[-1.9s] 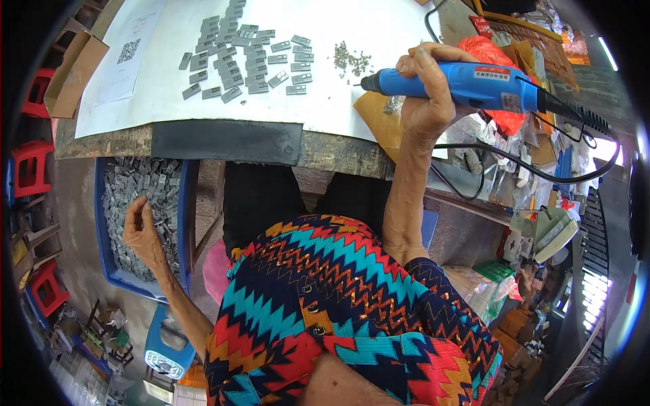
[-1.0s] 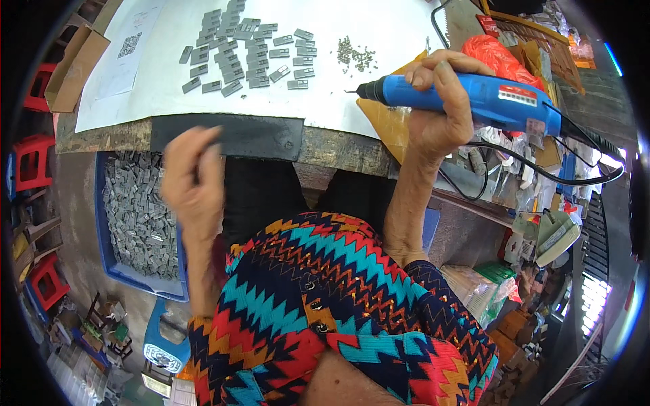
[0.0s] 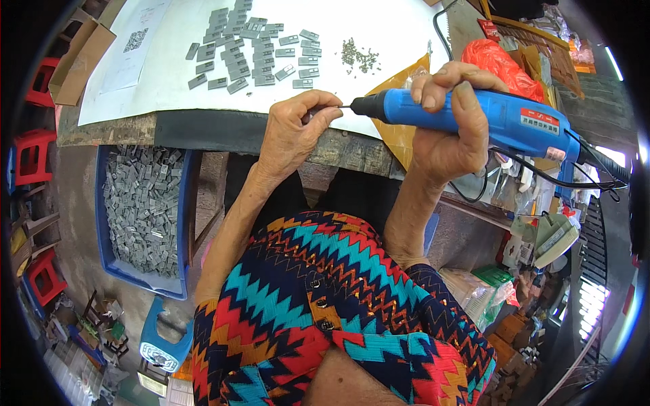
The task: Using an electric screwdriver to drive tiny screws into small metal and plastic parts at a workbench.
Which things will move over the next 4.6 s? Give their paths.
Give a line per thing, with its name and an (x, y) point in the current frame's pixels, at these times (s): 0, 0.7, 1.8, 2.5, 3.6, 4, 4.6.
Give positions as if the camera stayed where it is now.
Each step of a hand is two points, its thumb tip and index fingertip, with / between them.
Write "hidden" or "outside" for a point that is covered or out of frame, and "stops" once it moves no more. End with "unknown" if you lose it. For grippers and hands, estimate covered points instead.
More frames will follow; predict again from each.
blue electric screwdriver: (472, 115) (480, 122) (477, 126) (472, 122) (409, 56) (392, 51) (391, 53)
small gray rectangular part: (303, 83) (303, 83) (306, 84) (308, 90) (306, 97) stops
left hand: (335, 113)/(336, 110) (340, 111)/(344, 106) (306, 87)/(310, 78) (309, 94)/(312, 87) (303, 101)/(300, 96) stops
right hand: (459, 91)/(481, 70) (481, 99)/(500, 77) (474, 110)/(490, 85) (460, 102)/(473, 77) (347, 37)/(362, 26) (328, 39)/(343, 27) (332, 39)/(343, 29)

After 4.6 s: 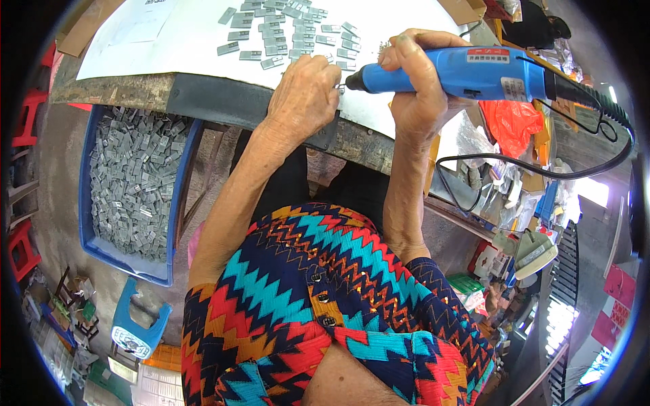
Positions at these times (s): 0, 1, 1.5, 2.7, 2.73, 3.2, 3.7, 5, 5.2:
blue electric screwdriver: (455, 74) (462, 87) (465, 93) (472, 102) (473, 102) (480, 115) hidden (482, 121) (484, 122)
left hand: (332, 91)/(330, 85) (332, 90)/(338, 81) (331, 89)/(336, 82) (330, 89)/(332, 80) (330, 89)/(332, 80) (345, 101)/(345, 88) (352, 101)/(346, 93) (349, 104)/(348, 98) (347, 106)/(350, 97)

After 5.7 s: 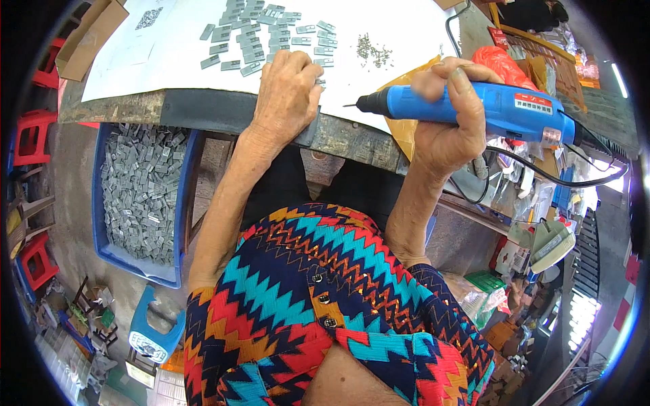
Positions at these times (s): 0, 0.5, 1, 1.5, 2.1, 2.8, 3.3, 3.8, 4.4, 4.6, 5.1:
blue electric screwdriver: (472, 108) (474, 116) (471, 114) (469, 114) (472, 117) (472, 118) (470, 103) (442, 63) (436, 60) (443, 65) (448, 73)
left hand: (316, 86)/(320, 74) (318, 88)/(320, 82) (318, 88)/(319, 85) (318, 88)/(319, 87) (317, 89)/(321, 86) (318, 90)/(319, 89) (313, 88)/(320, 77) (315, 88)/(317, 81) (318, 88)/(319, 82) stops
right hand: (457, 77)/(470, 64) (460, 92)/(470, 74) (449, 86)/(471, 75) (447, 86)/(468, 75) (450, 90)/(473, 77) (451, 91)/(472, 78) (449, 72)/(464, 61) (395, 32)/(401, 26) (388, 36)/(400, 23) (399, 37)/(412, 26) (408, 44)/(421, 35)

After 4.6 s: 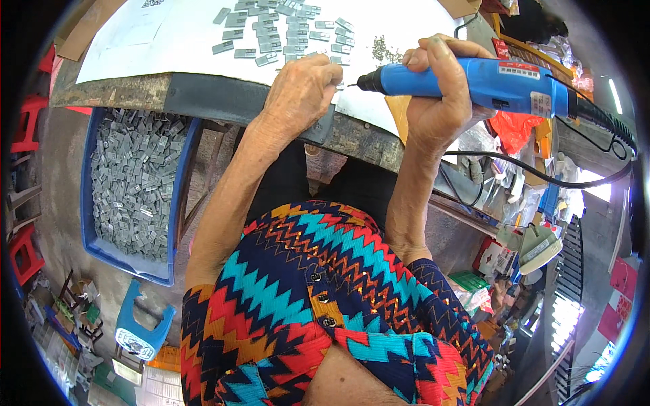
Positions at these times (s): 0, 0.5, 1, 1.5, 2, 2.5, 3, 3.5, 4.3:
blue electric screwdriver: (470, 82) (473, 90) (480, 97) (475, 89) (464, 79) (454, 69) (450, 66) (444, 63) (433, 49)
right hand: (434, 50)/(446, 40) (441, 58)/(452, 50) (440, 64)/(457, 56) (441, 55)/(448, 50) (426, 46)/(433, 43) (407, 38)/(419, 35) (403, 37)/(412, 38) (394, 40)/(401, 25) (365, 38)/(362, 38)

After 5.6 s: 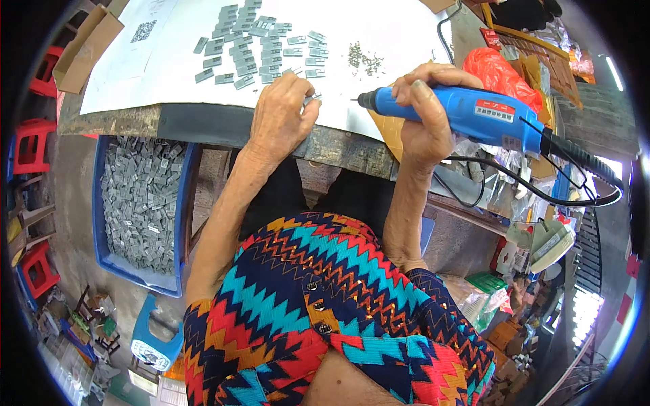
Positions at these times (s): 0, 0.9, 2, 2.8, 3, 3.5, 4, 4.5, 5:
blue electric screwdriver: (457, 112) (462, 88) (451, 98) (457, 108) (457, 109) (457, 110) (457, 110) (468, 114) (467, 116)
small gray rectangular part: hidden (293, 71) (293, 71) (293, 71) (293, 71) (293, 71) (293, 71) (296, 69) (299, 86)
left hand: (314, 101)/(308, 94) (314, 106)/(309, 96) (130, 193)/(125, 186) (327, 120)/(328, 108) (328, 119)/(326, 110) (328, 117)/(327, 113) (327, 118)/(330, 108) (293, 75)/(296, 62) (294, 92)/(292, 85)
right hand: (419, 86)/(444, 70) (428, 60)/(452, 53) (437, 73)/(449, 57) (456, 89)/(466, 69) unknown

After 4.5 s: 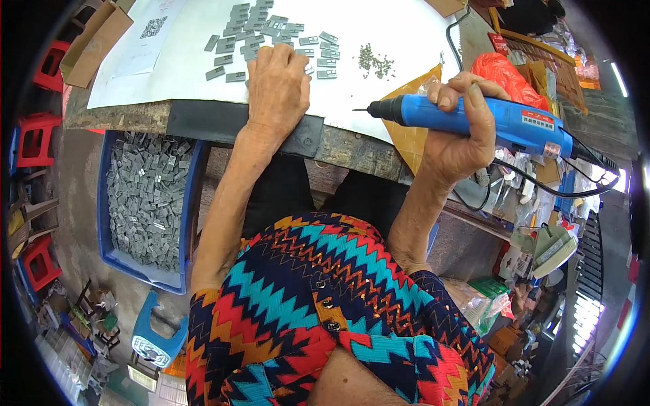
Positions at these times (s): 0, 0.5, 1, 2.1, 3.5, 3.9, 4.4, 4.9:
blue electric screwdriver: (477, 119) (476, 121) (445, 78) (401, 43) (388, 37) (419, 72) (425, 107) (447, 119)
small gray rectangular part: (307, 69) (309, 87) (321, 95) stops
left hand: (304, 75)/(307, 62) (305, 92)/(303, 85) (315, 99)/(316, 94) (318, 98)/(316, 92) (318, 100)/(311, 98) (321, 101)/(315, 94) stops
right hand: (473, 94)/(485, 81) (467, 98)/(476, 82) (403, 50)/(411, 47) (346, 35)/(353, 23) (323, 41)/(338, 25) (357, 60)/(373, 38) (363, 89)/(386, 64) (392, 100)/(438, 73)

